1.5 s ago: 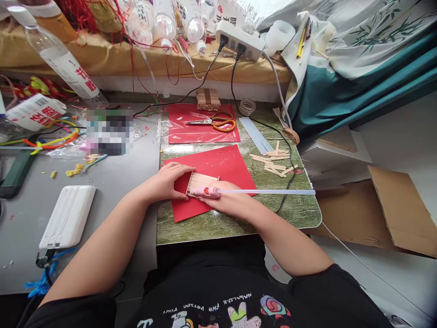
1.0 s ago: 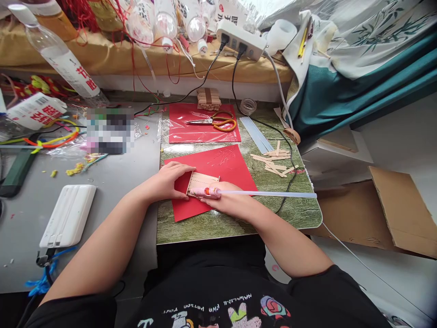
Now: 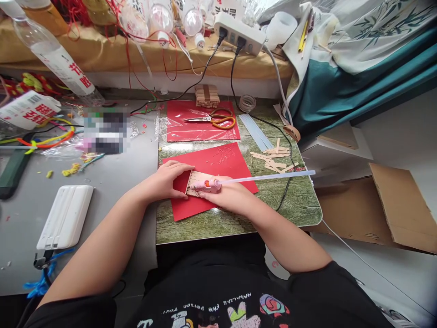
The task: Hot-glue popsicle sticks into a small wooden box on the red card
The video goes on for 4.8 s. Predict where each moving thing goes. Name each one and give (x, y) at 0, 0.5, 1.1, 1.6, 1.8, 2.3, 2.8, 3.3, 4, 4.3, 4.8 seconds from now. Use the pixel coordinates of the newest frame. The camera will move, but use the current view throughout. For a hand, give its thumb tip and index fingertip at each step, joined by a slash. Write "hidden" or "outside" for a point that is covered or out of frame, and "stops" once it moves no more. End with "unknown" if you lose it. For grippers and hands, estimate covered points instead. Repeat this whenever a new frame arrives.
pink hot glue gun: (210, 185) (230, 169) (243, 165) (247, 165) (247, 171) stops
popsicle stick box panel: (200, 181) (200, 181) (200, 181) (200, 181) (200, 181) (206, 184) (206, 183) (206, 184) (208, 184) stops
left hand: (188, 197)/(195, 169) (188, 196)/(195, 166) (189, 198)/(195, 167) (188, 197)/(195, 167) (189, 198)/(195, 169) (190, 195)/(195, 166) (187, 195)/(193, 179) (188, 193)/(193, 179) (190, 178)/(190, 174) (193, 183)/(193, 182) (193, 183)/(193, 184)
right hand: (198, 193)/(197, 192) (219, 176)/(212, 168) (245, 170)/(246, 168) (254, 170)/(251, 165) (259, 178)/(252, 172) (262, 172)/(253, 171) (255, 171)/(251, 169) (252, 183)/(246, 172) (214, 208)/(221, 184) stops

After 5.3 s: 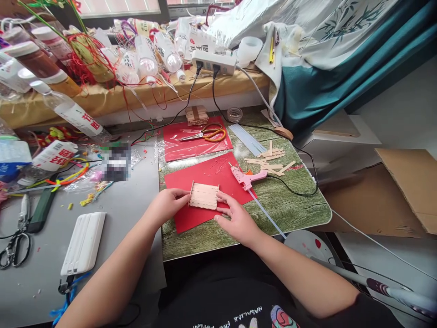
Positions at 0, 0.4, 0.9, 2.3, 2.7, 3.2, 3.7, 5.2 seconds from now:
popsicle stick box panel: (204, 196) (205, 195) (200, 190) stops
single popsicle stick: hidden hidden hidden hidden hidden hidden (267, 167) (193, 202)
left hand: (192, 196)/(192, 199) (188, 200)/(190, 193) (200, 210)/(184, 176) (183, 189)/(183, 187) (183, 189)/(184, 186) (184, 189)/(183, 186) (183, 188)/(183, 186) (186, 203)/(185, 205)
right hand: (215, 217)/(217, 194) (219, 206)/(219, 194) (211, 227)/(208, 206) (214, 221)/(211, 203) (212, 222)/(210, 204) (274, 161)/(272, 163) (271, 168)/(272, 171) (201, 202)/(198, 204)

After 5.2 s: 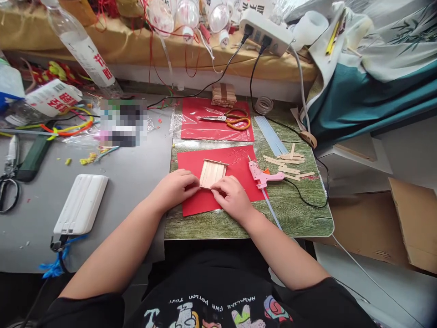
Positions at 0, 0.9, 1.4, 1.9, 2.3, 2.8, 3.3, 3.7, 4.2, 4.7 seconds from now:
popsicle stick box panel: (213, 174) (218, 179) (220, 177) stops
single popsicle stick: (206, 188) (206, 185) (208, 183) (211, 181) (210, 180) (210, 181) (208, 179) (212, 178) hidden hidden
left hand: (198, 187)/(196, 188) (197, 179)/(197, 175) (206, 196)/(210, 172) (210, 194)/(215, 167) (209, 193)/(212, 167) (208, 193)/(213, 169) (209, 191)/(212, 170) (208, 191)/(209, 164) (209, 195)/(210, 168) (208, 192)/(210, 170)
right hand: (214, 190)/(211, 190) (212, 197)/(214, 201) (214, 195)/(216, 199) (213, 194)/(216, 199) (212, 193)/(214, 202) (211, 193)/(213, 199) (212, 193)/(214, 195) (217, 189)/(219, 196) (213, 188)/(213, 193) (212, 188)/(213, 192)

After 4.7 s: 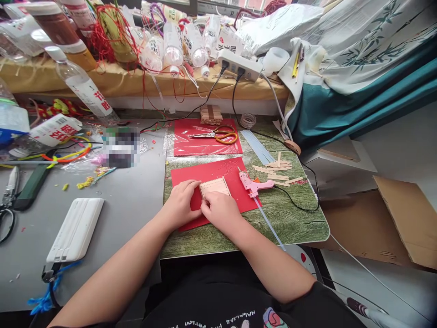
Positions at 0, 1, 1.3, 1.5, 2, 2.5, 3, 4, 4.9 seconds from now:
pink hot glue gun: (251, 185) (251, 185) (251, 185) (251, 185) (251, 185) (251, 185) (250, 185) (248, 188) (222, 178)
right hand: (206, 201)/(207, 205) (205, 200)/(205, 205) (204, 201)/(205, 203) (204, 200)/(206, 203) (203, 198)/(205, 201) (202, 199)/(204, 201) (263, 187)/(251, 175) (245, 195)/(240, 181) (216, 183)/(211, 184)

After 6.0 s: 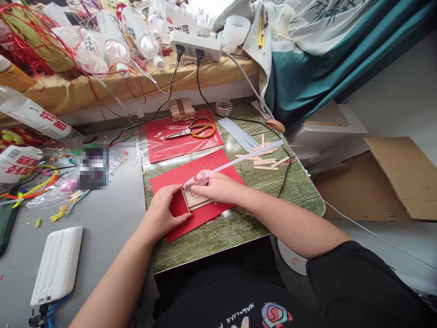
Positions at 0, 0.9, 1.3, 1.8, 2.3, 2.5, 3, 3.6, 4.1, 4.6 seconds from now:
pink hot glue gun: (200, 179) (199, 182) (199, 183) (213, 183) (219, 183) (212, 182) (199, 185) (200, 186) stops
right hand: (192, 187)/(191, 190) (191, 190)/(190, 192) (192, 191)/(190, 191) (207, 191)/(210, 195) (213, 194)/(206, 190) (205, 191)/(211, 199) (193, 193)/(198, 197) (192, 195)/(190, 193) stops

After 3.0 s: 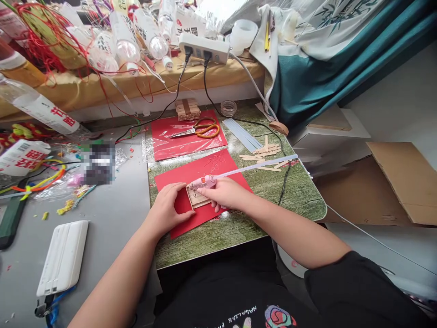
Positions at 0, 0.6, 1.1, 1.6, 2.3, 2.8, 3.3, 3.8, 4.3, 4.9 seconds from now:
right hand: (198, 190)/(203, 195) (197, 193)/(194, 191) (197, 194)/(194, 190) (199, 195)/(195, 193) (197, 193)/(194, 192) (197, 196)/(196, 198) (199, 196)/(197, 198) (199, 196)/(206, 199) (199, 195)/(204, 201) (199, 198)/(194, 199)

